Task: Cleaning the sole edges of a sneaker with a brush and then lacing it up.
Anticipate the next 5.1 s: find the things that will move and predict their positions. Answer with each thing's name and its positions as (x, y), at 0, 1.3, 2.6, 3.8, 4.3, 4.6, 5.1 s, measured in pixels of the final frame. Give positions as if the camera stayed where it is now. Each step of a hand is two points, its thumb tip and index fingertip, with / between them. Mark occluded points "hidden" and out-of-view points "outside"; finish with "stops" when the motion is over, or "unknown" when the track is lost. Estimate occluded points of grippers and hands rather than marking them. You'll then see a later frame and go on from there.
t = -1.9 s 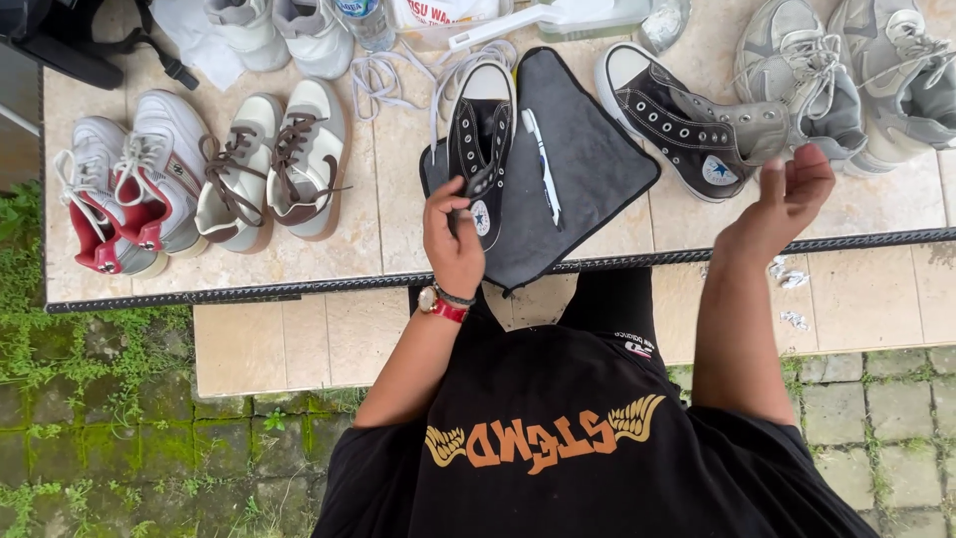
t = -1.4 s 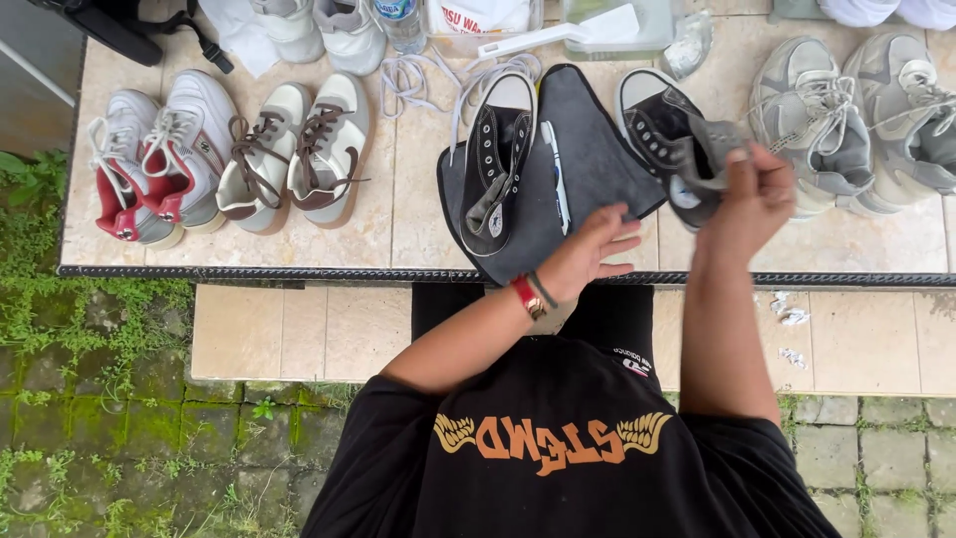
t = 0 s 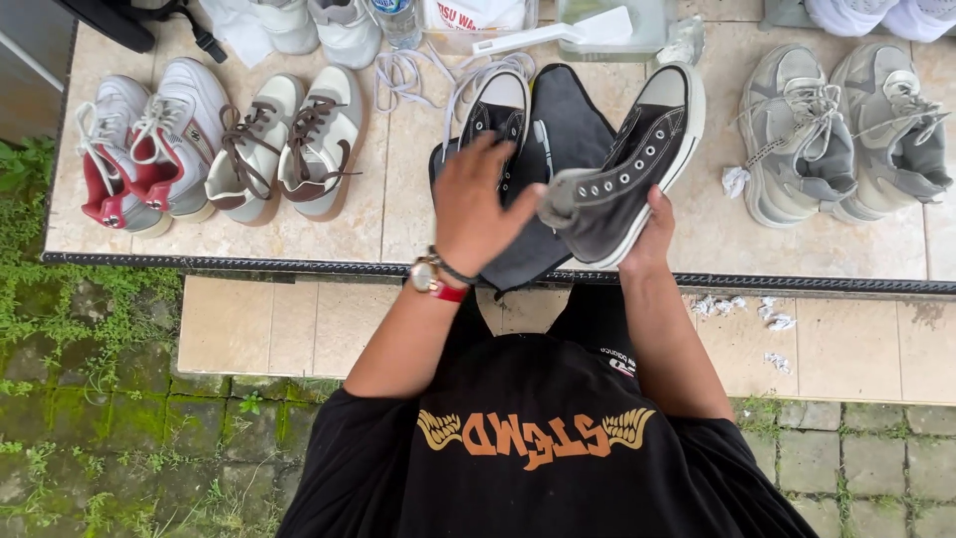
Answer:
black high-top sneaker: (627, 167) (650, 151) (611, 167) (631, 169) (626, 161) (623, 159) (647, 151)
left hand: (543, 188)/(513, 144) (510, 198)/(510, 158) (547, 150)/(541, 151) (699, 288)/(733, 273) (638, 199)/(581, 139) (612, 178)/(583, 136) (652, 154)/(624, 128)
right hand: (656, 186)/(624, 163) (676, 160)/(641, 125) (629, 187)/(615, 153) (670, 189)/(640, 174) (666, 169)/(645, 154) (668, 167)/(659, 153) (680, 147)/(674, 140)

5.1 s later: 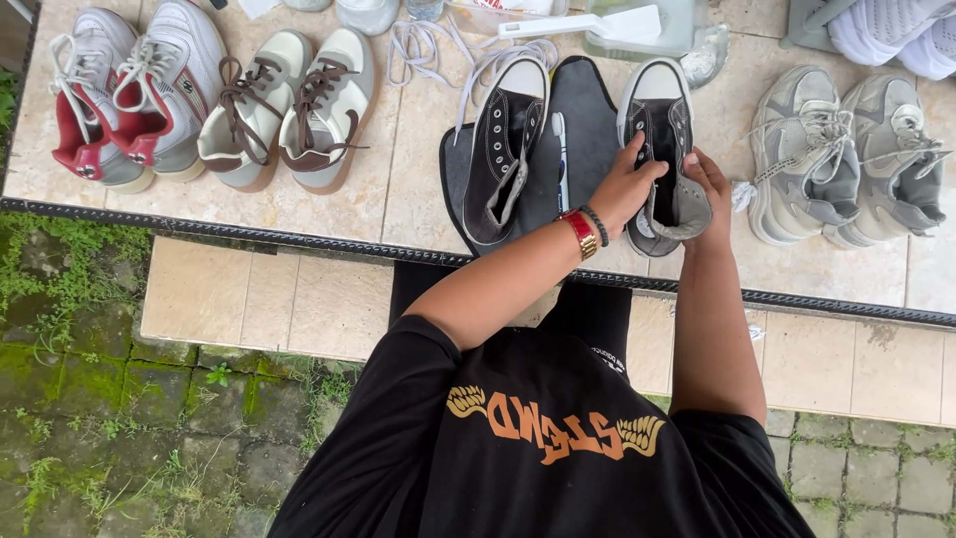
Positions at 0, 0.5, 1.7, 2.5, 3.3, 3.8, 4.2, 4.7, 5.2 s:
white toothbrush: (562, 163) (562, 163) (567, 168) (579, 166) (551, 165) (551, 164) (549, 162) (536, 181) (554, 180)
left hand: (668, 158)/(640, 128) (569, 176)/(571, 146) (543, 128)/(516, 125) (528, 137)/(522, 119) (521, 104)/(522, 115) (520, 99)/(525, 107) (510, 96)/(529, 110) (506, 100)/(528, 110) (561, 186)/(518, 145)
right hand: (692, 153)/(686, 145) (740, 185)/(741, 167) (557, 173)/(571, 161) (581, 171)/(571, 161) (554, 169)/(557, 143) (558, 169)/(555, 140) (558, 168)/(554, 139) (543, 192)/(540, 162) (553, 190)/(556, 164)

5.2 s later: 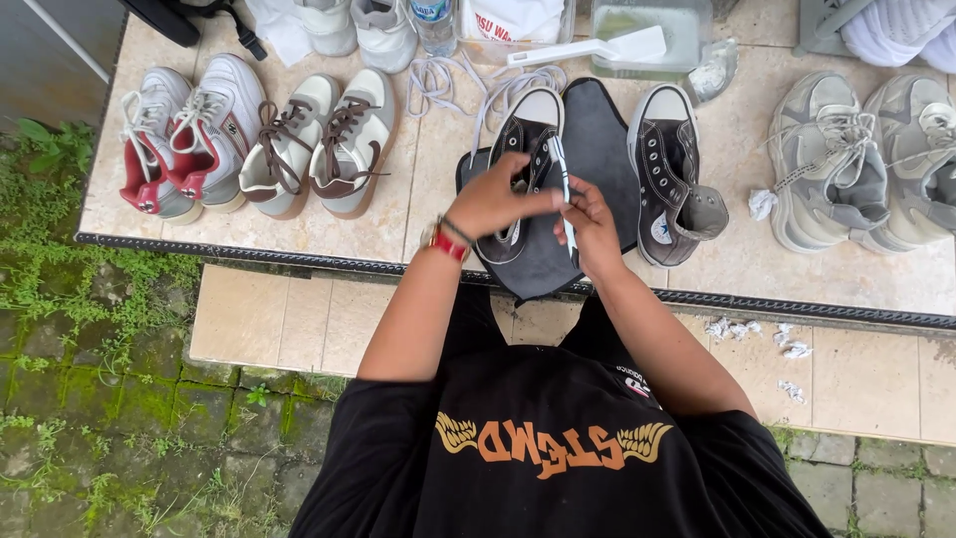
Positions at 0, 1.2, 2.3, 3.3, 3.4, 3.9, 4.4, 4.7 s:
white toothbrush: (565, 194) (538, 226) (532, 221) (556, 213) (548, 216) (548, 220) (553, 224) (551, 230)
left hand: (567, 198)/(528, 163) (481, 179)/(504, 171) (495, 209)/(499, 176) (502, 216)/(492, 173) (509, 221)/(489, 175) (515, 240)/(480, 183) (493, 200)/(491, 184) (502, 195)/(496, 177)
right hand: (566, 205)/(568, 180) (541, 240)/(541, 205) (536, 242)/(536, 210) (558, 230)/(557, 206) (549, 237)/(548, 210) (553, 239)/(550, 216) stops

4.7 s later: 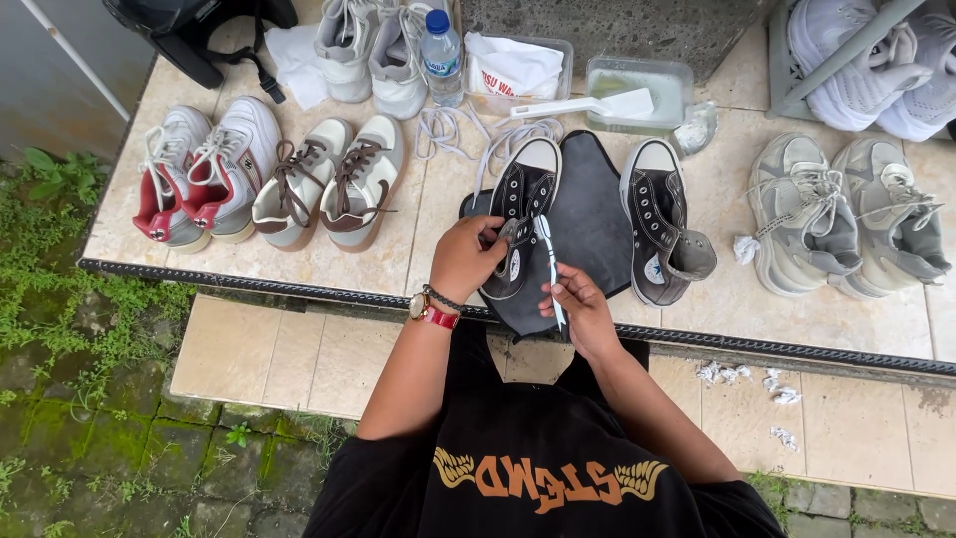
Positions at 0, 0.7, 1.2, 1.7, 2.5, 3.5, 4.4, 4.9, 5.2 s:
white toothbrush: (551, 272) (555, 272) (556, 248) (555, 195) (574, 156) (585, 145) (576, 234) (576, 233) (542, 258)
left hand: (507, 239)/(502, 221) (493, 233)/(498, 225) (496, 240)/(506, 228) (515, 259)/(527, 249) (521, 259)/(531, 254) (511, 241)/(517, 236) (514, 272)/(492, 226) (519, 265)/(494, 234) (513, 237)/(495, 221)
right hand: (556, 286)/(553, 265) (559, 288)/(556, 267) (568, 264)/(562, 240) (584, 201)/(564, 195) (603, 168)/(589, 153) (610, 160)/(602, 147) (578, 249)/(579, 231) (578, 251)/(579, 232) (553, 277)/(550, 264)

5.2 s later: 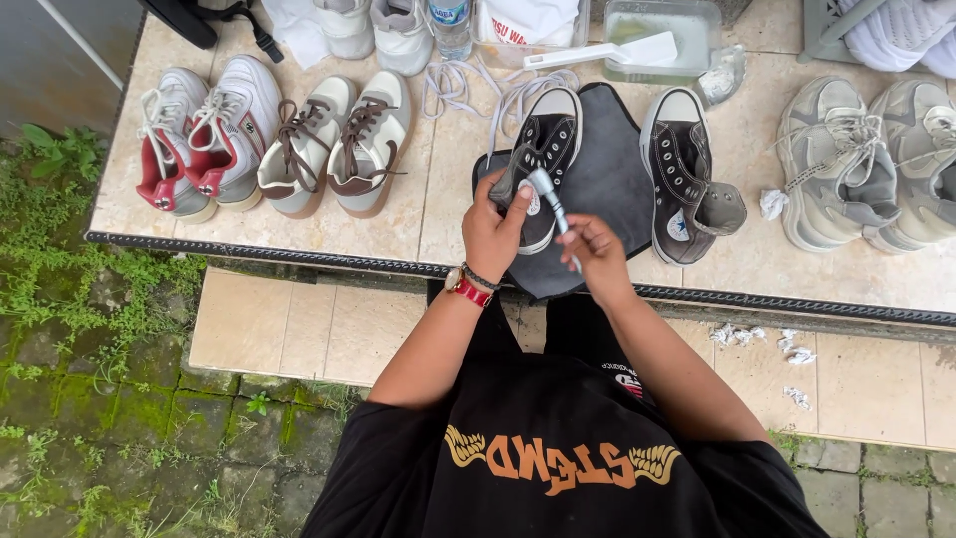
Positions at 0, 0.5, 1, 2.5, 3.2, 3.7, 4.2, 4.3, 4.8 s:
white toothbrush: (557, 215) (563, 226) (592, 215) (572, 232) (577, 237) (575, 234) (578, 226) (569, 239) (571, 243)
left hand: (528, 190)/(508, 175) (535, 175)/(518, 165) (545, 195)/(528, 185) (565, 220)/(544, 177) (554, 218)/(538, 186) (552, 217)/(536, 183) (556, 220)/(537, 185) stops
right hand: (569, 235)/(565, 220) (574, 240)/(573, 229) (596, 230)/(595, 225) (575, 242)/(574, 225) (578, 252)/(576, 235) (575, 244)/(574, 232) (579, 240)/(577, 226) (570, 253)/(569, 237) (572, 257)/(570, 243)

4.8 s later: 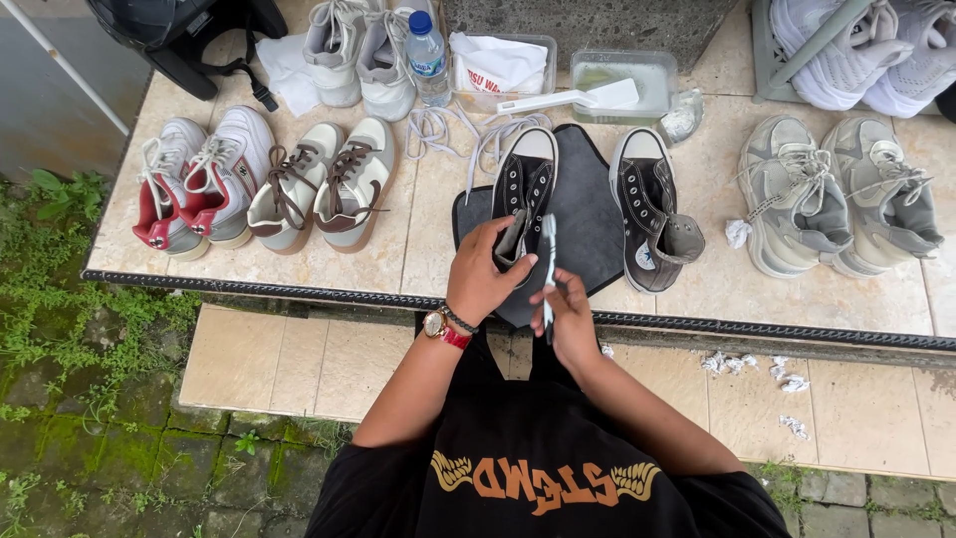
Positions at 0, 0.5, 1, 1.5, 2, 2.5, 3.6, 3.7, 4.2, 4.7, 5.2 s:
black high-top sneaker: (523, 199) (523, 199) (525, 202) (522, 202) (522, 204) (548, 201) (479, 152) (477, 150) (469, 165) (541, 222) (539, 230)
white toothbrush: (548, 273) (554, 257) (555, 248) (553, 235) (564, 203) (592, 187) (532, 227) (547, 211) (553, 212) (599, 192) (590, 195)
left hand: (533, 255)/(510, 214) (537, 258)/(511, 214) (490, 215)/(502, 204) (497, 216)/(497, 202) (508, 220)/(493, 204) (538, 230)/(491, 190) (455, 158)/(429, 140) (458, 158)/(425, 139) (449, 167)/(418, 153) (513, 209)/(514, 209) (518, 220)/(506, 221)
right hand: (549, 286)/(548, 273) (555, 270)/(554, 257) (556, 260)/(554, 249) (555, 250)/(554, 238) (561, 215)/(552, 217) (569, 214)/(575, 213) (546, 252)/(537, 251) (560, 239)/(550, 236) (565, 237)/(557, 233) (593, 219)/(607, 190) (589, 229)/(599, 193)

